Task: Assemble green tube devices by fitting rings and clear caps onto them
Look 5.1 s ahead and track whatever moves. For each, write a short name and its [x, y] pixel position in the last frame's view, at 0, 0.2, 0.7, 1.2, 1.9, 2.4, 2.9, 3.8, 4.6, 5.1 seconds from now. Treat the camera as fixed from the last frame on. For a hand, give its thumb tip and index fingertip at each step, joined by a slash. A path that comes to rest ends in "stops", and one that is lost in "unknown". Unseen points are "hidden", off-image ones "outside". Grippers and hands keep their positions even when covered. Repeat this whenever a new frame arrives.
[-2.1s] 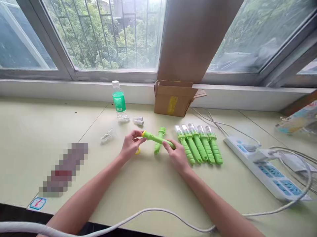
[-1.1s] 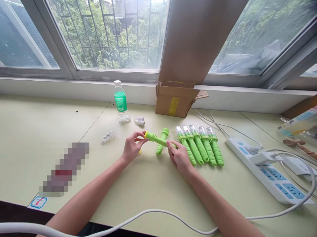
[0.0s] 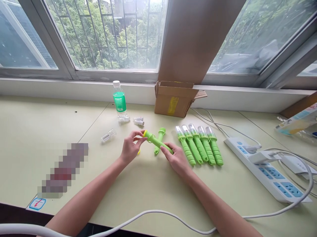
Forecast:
green plastic tube: [158, 144] [159, 143] [159, 144] [158, 145] [159, 145] [160, 146] [159, 146] [161, 148] stops
yellow ring: [145, 133] [145, 134] [146, 133] [145, 134] [146, 135] [147, 135] [147, 135] [149, 137] stops
left hand: [147, 138]/[143, 138] [147, 138]/[143, 137] [148, 139]/[144, 137] [151, 143]/[144, 137] [152, 144]/[145, 138] [152, 145]/[145, 139] [151, 144]/[146, 139] [152, 145]/[147, 141] [152, 147]/[149, 141] [153, 147]/[149, 141]
right hand: [162, 147]/[160, 149] [163, 146]/[161, 150] [165, 144]/[166, 153] [161, 147]/[161, 152] [163, 145]/[164, 154] [165, 144]/[164, 155] [159, 149]/[160, 150] [163, 146]/[161, 156] stops

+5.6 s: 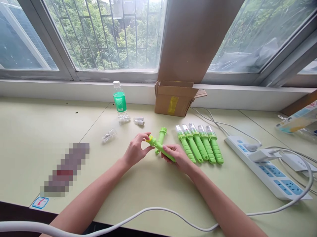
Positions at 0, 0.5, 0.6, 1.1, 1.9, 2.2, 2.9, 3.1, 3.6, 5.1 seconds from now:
right hand: [163, 147]/[162, 157] [160, 152]/[160, 153] [160, 150]/[160, 153] [161, 149]/[162, 159] [160, 151]/[159, 150] [160, 151]/[159, 151] [163, 148]/[160, 157] [160, 153]/[160, 152] [160, 151]/[159, 155] [161, 151]/[159, 154]

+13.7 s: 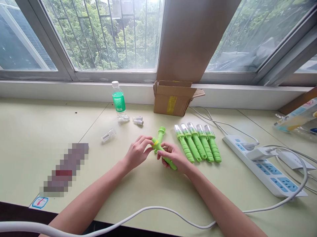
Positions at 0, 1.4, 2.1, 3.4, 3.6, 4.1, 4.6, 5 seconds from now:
left hand: [152, 148]/[153, 146] [155, 150]/[155, 148] [155, 149]/[153, 144] [147, 137]/[147, 138] stops

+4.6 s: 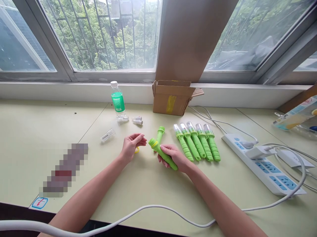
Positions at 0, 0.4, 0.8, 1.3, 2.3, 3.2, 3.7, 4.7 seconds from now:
yellow ring: [155, 144] [155, 144] [154, 144] [154, 144] [154, 144] [155, 144] [160, 139] [159, 140]
left hand: [144, 135]/[145, 137] [145, 136]/[145, 137] [145, 136]/[145, 137] [145, 136]/[145, 137] [142, 134]/[140, 135] [131, 128]/[139, 131] [141, 133]/[140, 133] [146, 140]/[147, 141]
right hand: [161, 147]/[158, 155] [160, 147]/[157, 155] [160, 147]/[157, 155] [160, 147]/[157, 155] [160, 147]/[158, 155] [160, 147]/[158, 155] [165, 143]/[161, 149] [164, 141]/[158, 145]

